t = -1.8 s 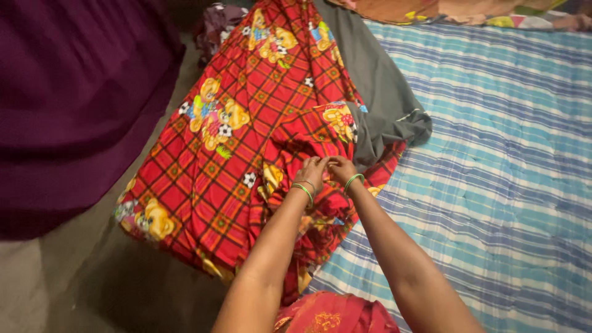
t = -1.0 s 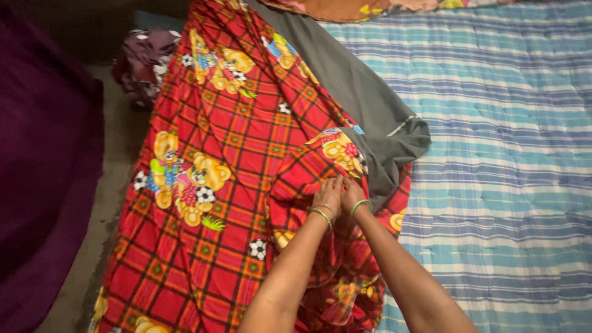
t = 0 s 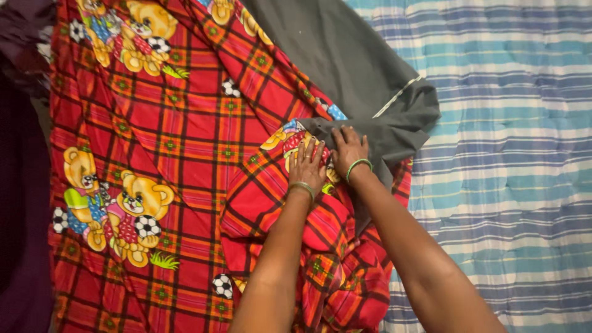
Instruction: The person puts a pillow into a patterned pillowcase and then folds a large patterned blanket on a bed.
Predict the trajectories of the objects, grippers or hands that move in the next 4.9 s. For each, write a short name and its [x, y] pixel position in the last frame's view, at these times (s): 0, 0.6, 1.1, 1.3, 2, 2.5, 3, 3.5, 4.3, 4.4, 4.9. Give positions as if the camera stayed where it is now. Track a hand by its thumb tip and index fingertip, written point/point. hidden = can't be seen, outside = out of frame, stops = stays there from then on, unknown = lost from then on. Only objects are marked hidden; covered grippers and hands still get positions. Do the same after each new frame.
red plaid teddy-bear bedsheet with grey layer: [240, 166] [239, 175] [238, 166] [229, 164] [218, 187] [209, 198] [203, 207] [216, 212] [213, 221] [217, 219] [208, 230]
left hand: [324, 168]/[322, 141] [322, 167]/[318, 143] [312, 186]/[303, 166] [302, 191]/[297, 178] [239, 161]/[224, 162] [210, 206]/[211, 203] [204, 229]/[202, 230] [254, 207]/[236, 192] [275, 272]/[248, 250] [276, 283]/[253, 257] outside/[238, 298]
right hand: [333, 152]/[335, 129] [323, 134]/[335, 115] [309, 162]/[305, 146] [297, 178]/[292, 159] [285, 247]/[278, 230] [290, 263]/[274, 242] [290, 269]/[272, 256] [289, 245]/[271, 228] [293, 287]/[295, 253] [290, 285]/[295, 250] [258, 315]/[257, 290]

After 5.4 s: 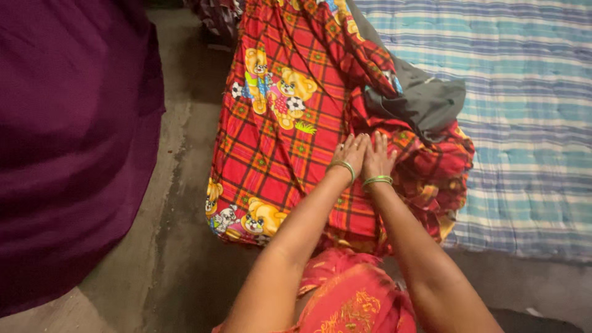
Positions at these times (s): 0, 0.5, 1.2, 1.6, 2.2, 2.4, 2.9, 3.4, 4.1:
left hand: [360, 153]/[364, 135] [344, 195]/[353, 172] [276, 197]/[286, 177] [233, 177]/[244, 159] [226, 141]/[242, 120] [234, 113]/[251, 96] [256, 65]/[268, 54] [265, 23]/[280, 13] outside
right hand: [364, 153]/[368, 136] [345, 195]/[357, 171] [278, 196]/[292, 176] [239, 175]/[252, 158] [239, 137]/[253, 123] [246, 113]/[261, 101] [264, 71]/[278, 62] [271, 29]/[287, 20] [298, 5]/outside

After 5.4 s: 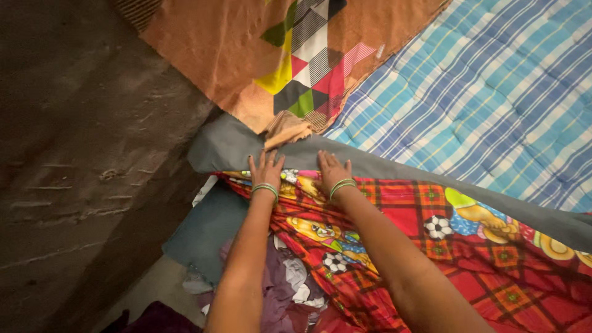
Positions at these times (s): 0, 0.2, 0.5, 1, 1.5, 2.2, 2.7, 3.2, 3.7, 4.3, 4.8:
red plaid teddy-bear bedsheet with grey layer: [444, 254] [443, 253] [453, 261] [459, 281] [538, 313] outside outside outside outside outside outside
left hand: [277, 169]/[282, 157] [276, 175]/[278, 171] [276, 197]/[276, 196] [326, 279]/[326, 277] [416, 300]/[415, 296] [480, 305]/[481, 297] [465, 262]/[447, 227] [479, 258]/[491, 240] outside outside/[580, 299] [528, 322]/[552, 294]
right hand: [316, 183]/[320, 157] [319, 195]/[316, 188] [317, 216]/[317, 209] [353, 263]/[348, 253] [439, 298]/[439, 291] [503, 317]/[500, 308] outside outside outside outside outside

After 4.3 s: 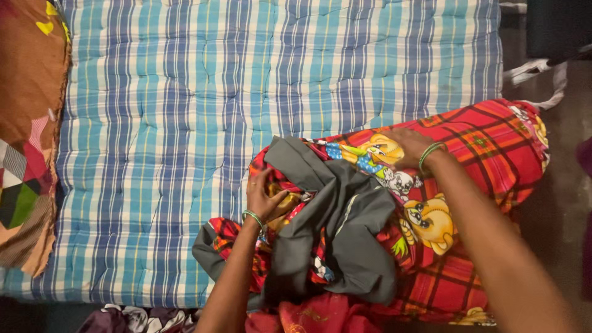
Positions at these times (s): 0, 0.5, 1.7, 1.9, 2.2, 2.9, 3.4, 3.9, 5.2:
red plaid teddy-bear bedsheet with grey layer: [379, 213] [378, 214] [379, 278] [380, 279] [379, 271] [389, 305] outside outside [317, 313]
left hand: [289, 193]/[273, 170] [290, 203]/[283, 174] [314, 263]/[312, 236] [300, 250]/[291, 219] [300, 251]/[278, 216] [331, 294]/[314, 260] outside/[337, 309] outside [304, 330]/[297, 315]
right hand: [388, 172]/[379, 132] [381, 176]/[380, 172] [371, 294]/[374, 273] [404, 279]/[391, 246] [415, 254]/[415, 207] [411, 297]/[412, 292] outside outside [357, 313]/[354, 310]

